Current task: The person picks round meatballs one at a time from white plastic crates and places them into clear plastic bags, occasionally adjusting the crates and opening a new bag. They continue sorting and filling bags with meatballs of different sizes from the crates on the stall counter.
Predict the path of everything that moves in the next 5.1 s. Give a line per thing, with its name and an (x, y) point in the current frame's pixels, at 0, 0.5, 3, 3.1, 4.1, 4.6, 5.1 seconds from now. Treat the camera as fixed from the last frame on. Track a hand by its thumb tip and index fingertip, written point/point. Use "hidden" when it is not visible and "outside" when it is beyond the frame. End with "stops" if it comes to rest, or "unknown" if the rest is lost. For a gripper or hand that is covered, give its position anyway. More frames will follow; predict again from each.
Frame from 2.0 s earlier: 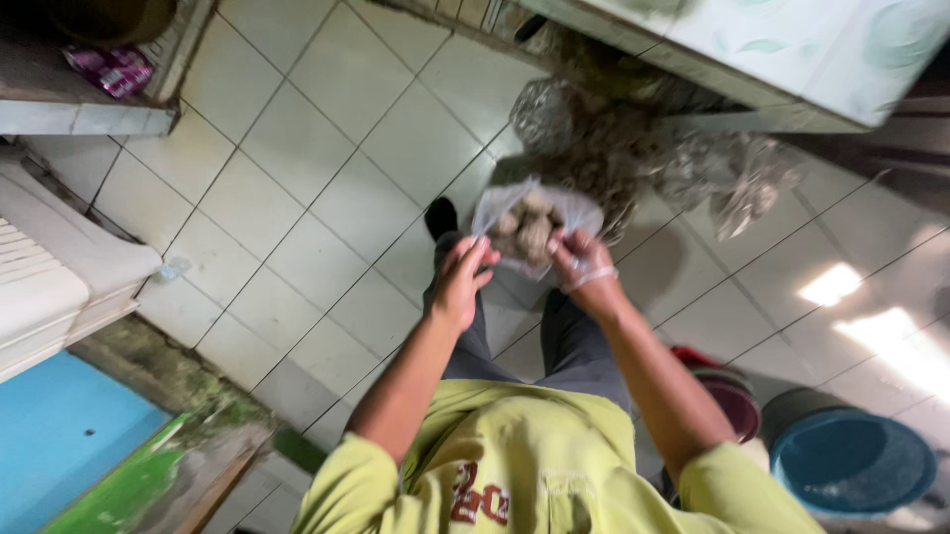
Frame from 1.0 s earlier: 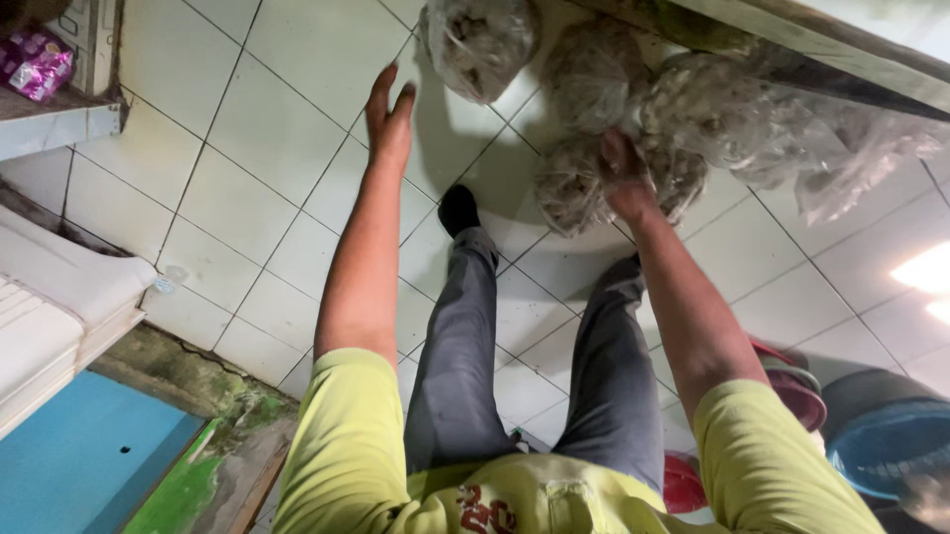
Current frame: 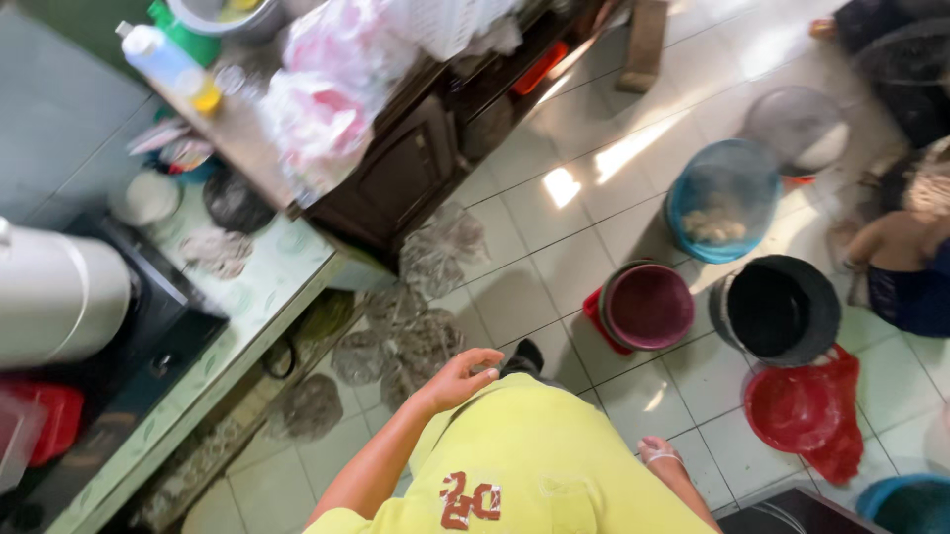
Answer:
left hand: (498, 375)/(503, 357) (592, 355)/(598, 354) outside outside outside outside outside
right hand: (627, 428)/(637, 422) (657, 423)/(659, 424) unknown

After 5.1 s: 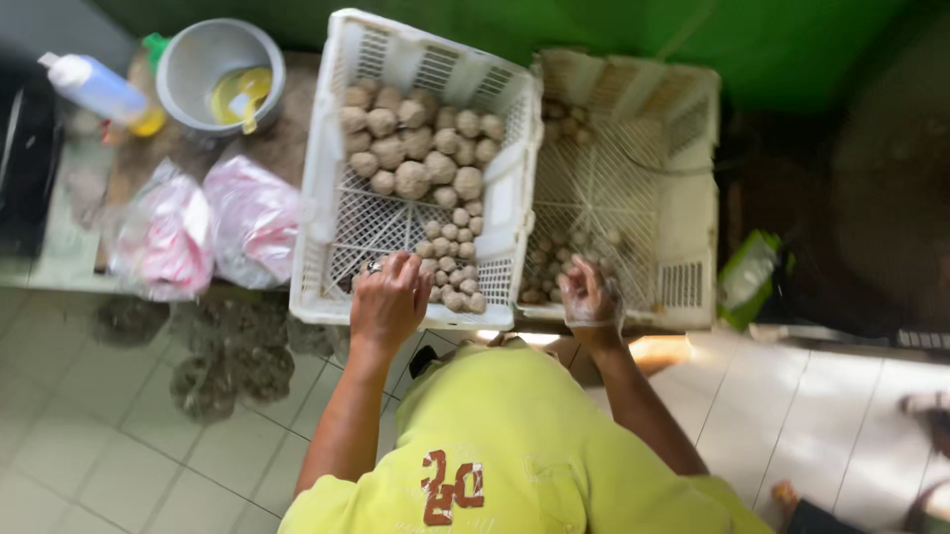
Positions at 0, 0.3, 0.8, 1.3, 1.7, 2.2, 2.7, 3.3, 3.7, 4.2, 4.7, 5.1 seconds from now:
handful of small meatballs: hidden hidden hidden hidden hidden hidden hidden (601, 310) (552, 290) (445, 265) hidden hidden
left hand: (428, 277)/(416, 267) (450, 305)/(437, 281) (456, 339)/(442, 297) (426, 290)/(412, 277) (420, 287)/(405, 278) (424, 290)/(404, 286) (418, 293)/(401, 288) (431, 292)/(415, 290) (354, 274)/(354, 272) (331, 270)/(286, 246) (343, 269)/(312, 245) (356, 273)/(331, 248)
right hand: (564, 280)/(576, 260) (565, 279)/(576, 266) (575, 285)/(586, 279) (591, 275)/(600, 239) (571, 297)/(563, 271) (562, 230)/(558, 202) (568, 292)/(560, 264) (601, 316)/(596, 292) (552, 300)/(543, 268) (441, 271)/(437, 248) (426, 249)/(421, 225) (440, 237)/(463, 221)

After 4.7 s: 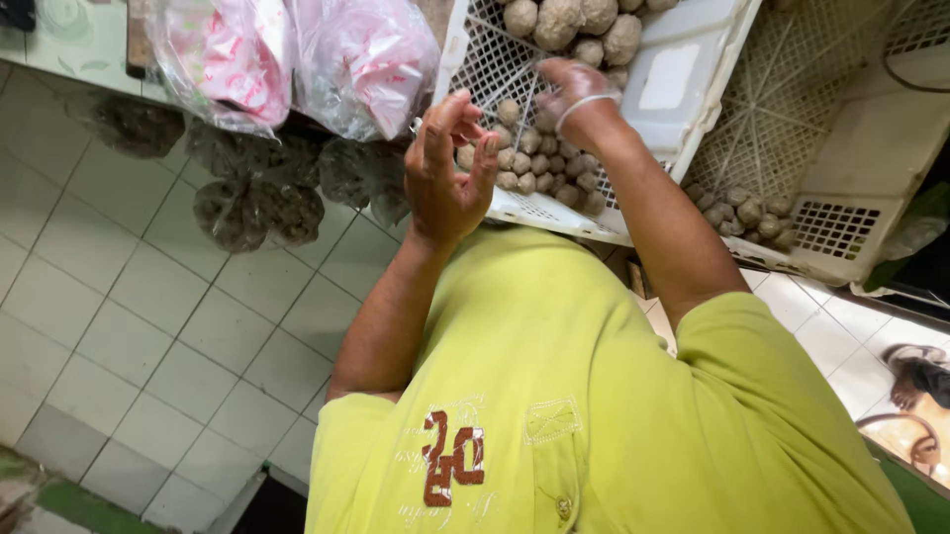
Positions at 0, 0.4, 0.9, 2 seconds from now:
left hand: (490, 134)/(462, 92) (505, 142)/(483, 100) (507, 145)/(490, 108) (490, 135)/(473, 102)
right hand: (541, 112)/(538, 78) (559, 99)/(588, 81) (581, 79)/(595, 57) (582, 138)/(540, 105)

